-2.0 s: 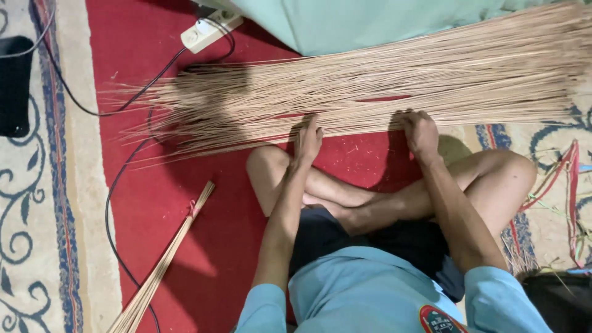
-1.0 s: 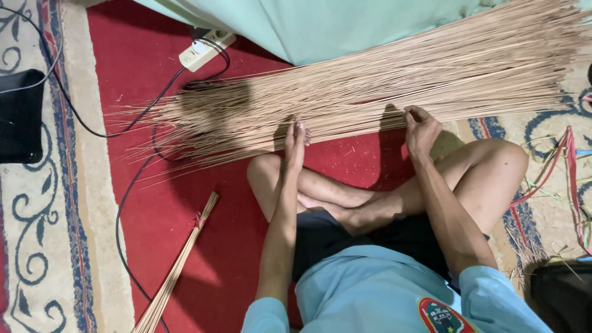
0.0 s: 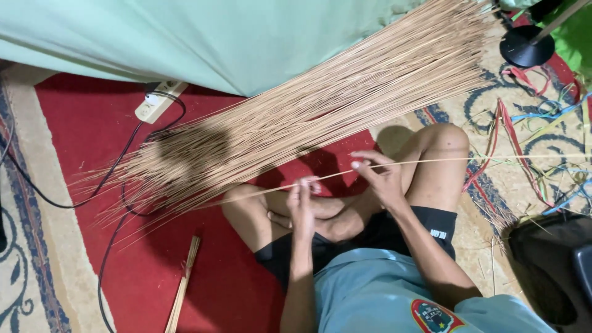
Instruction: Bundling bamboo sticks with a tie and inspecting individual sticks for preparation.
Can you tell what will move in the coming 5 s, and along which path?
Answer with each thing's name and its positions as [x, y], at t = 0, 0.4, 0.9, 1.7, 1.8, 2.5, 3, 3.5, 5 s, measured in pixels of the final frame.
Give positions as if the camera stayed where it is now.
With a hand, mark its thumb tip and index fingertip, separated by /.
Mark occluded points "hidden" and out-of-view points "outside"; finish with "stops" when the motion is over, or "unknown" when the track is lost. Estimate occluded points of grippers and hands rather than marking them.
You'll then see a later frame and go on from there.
single long thin bamboo stick: [402, 163] [444, 161] [426, 145] [406, 119] [404, 118] [399, 124] [396, 132] [394, 130] [393, 135]
left hand: [304, 180]/[317, 179] [293, 187]/[308, 182] [291, 191]/[305, 187] [266, 209]/[274, 200] [264, 211]/[273, 200] [255, 222]/[272, 208] [254, 222]/[266, 213] [260, 226]/[267, 217] [283, 219]/[280, 214]
right hand: [349, 165]/[351, 154] [350, 168]/[350, 162] [317, 189]/[317, 190] [303, 182]/[299, 186] [302, 180]/[298, 185] [314, 185]/[311, 191] [309, 190]/[307, 196] [314, 190]/[311, 197] [308, 197]/[306, 202]

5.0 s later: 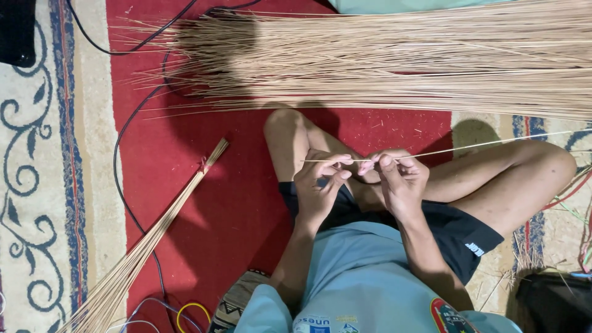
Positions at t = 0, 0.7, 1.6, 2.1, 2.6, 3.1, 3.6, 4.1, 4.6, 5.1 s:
single long thin bamboo stick: [546, 134] [549, 130] [545, 128] [545, 132] [546, 153] [549, 161] outside outside outside outside
left hand: [351, 168]/[349, 161] [341, 165]/[333, 153] [339, 163]/[338, 165] [346, 166]/[349, 168] [342, 163]/[348, 165] [351, 163]/[350, 162] [341, 171]/[353, 166] [321, 183]/[337, 183] [364, 195]/[374, 193] [367, 199]/[382, 195]
right hand: [381, 155]/[375, 159] [392, 153]/[383, 156] [386, 153]/[380, 157] [386, 156]/[378, 161] [368, 169]/[365, 166] [366, 166]/[363, 161] [383, 164]/[381, 160] [361, 193]/[363, 192] [390, 185]/[381, 183] [411, 171]/[403, 173]

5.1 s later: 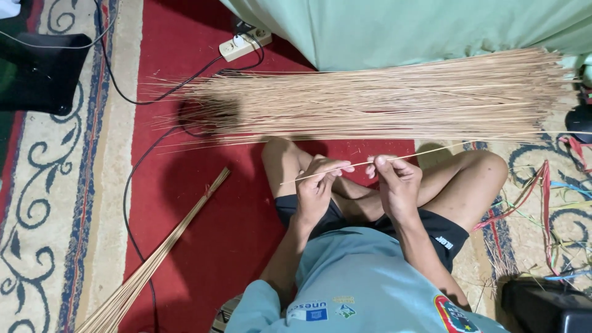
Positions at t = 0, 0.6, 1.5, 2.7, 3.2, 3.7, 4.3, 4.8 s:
single long thin bamboo stick: [504, 136] [502, 168] [464, 179] [450, 186] [491, 200] [496, 194] [448, 185] [446, 181]
left hand: [342, 167]/[352, 162] [333, 170]/[333, 163] [337, 165]/[347, 165] [337, 163]/[343, 179] [342, 161]/[344, 175] [353, 166]/[355, 174] [355, 172]/[356, 175] [359, 171]/[361, 169]
right hand: [377, 159]/[372, 162] [355, 172]/[352, 169] [384, 169]/[377, 166] [384, 173]/[378, 171] [376, 174]/[371, 173] [378, 175]/[374, 175] [380, 173]/[374, 175] [387, 171]/[379, 170]

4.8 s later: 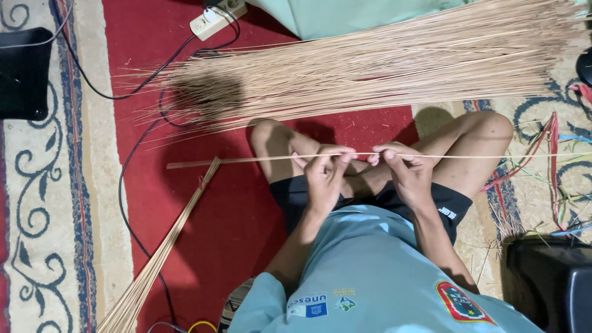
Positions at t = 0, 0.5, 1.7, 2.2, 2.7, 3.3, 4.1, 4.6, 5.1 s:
single long thin bamboo stick: [444, 156] [442, 155] [436, 157] [444, 158] [405, 155] [402, 155] [412, 149] [400, 147] [398, 149]
left hand: [349, 154]/[352, 151] [350, 156]/[356, 152] [342, 149]/[351, 161] [341, 151]/[354, 152] [333, 149]/[343, 147] [339, 154]/[354, 154] [327, 148]/[342, 143] [330, 146]/[338, 142] [328, 147]/[337, 144]
right hand: [380, 151]/[371, 151] [385, 152]/[375, 153] [382, 153]/[377, 148] [390, 150]/[384, 145] [391, 151]/[388, 142] [395, 149]/[393, 139] [414, 142]/[411, 132] [420, 141]/[418, 132] [411, 142]/[409, 133]

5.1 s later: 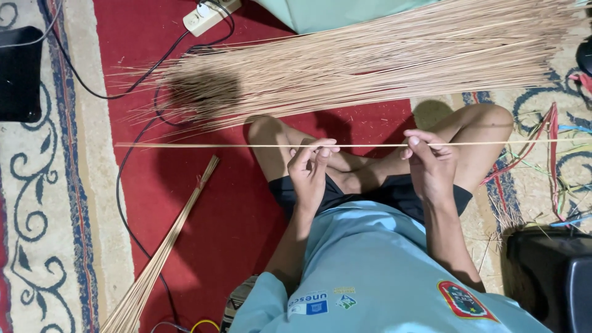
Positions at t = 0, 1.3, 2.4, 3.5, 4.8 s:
single long thin bamboo stick: [398, 145] [341, 151] [344, 153] [360, 156] [366, 149]
left hand: [328, 146]/[336, 142] [351, 150]/[359, 148] [350, 149]/[360, 151] [373, 161]/[372, 153] [363, 146]/[359, 146]
right hand: [411, 138]/[409, 129] [388, 150]/[383, 143] [404, 145]/[401, 136] [395, 152]/[393, 143] [425, 141]/[408, 160]

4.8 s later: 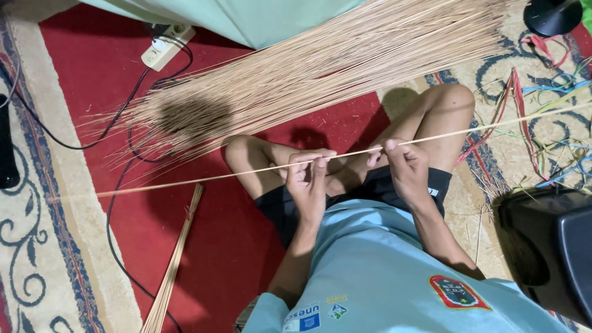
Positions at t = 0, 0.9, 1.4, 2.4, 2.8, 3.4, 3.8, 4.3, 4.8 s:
single long thin bamboo stick: [331, 156] [327, 160] [323, 164] [319, 164] [305, 170] [302, 166] [270, 173] [244, 179] [259, 175]
left hand: [326, 155]/[323, 155] [317, 157]/[319, 161] [324, 159]/[324, 163] [303, 163]/[303, 163] [310, 166]/[311, 168] [304, 165]/[305, 163] [301, 165]/[300, 164] [299, 164]/[298, 163] [312, 161]/[299, 156]
right hand: [386, 138]/[374, 159] [369, 157]/[363, 147] [372, 154]/[364, 149] [358, 153]/[348, 151] [360, 154]/[351, 157] [363, 155]/[355, 150] [353, 170]/[350, 172] [357, 165]/[353, 163] [384, 147]/[376, 142]

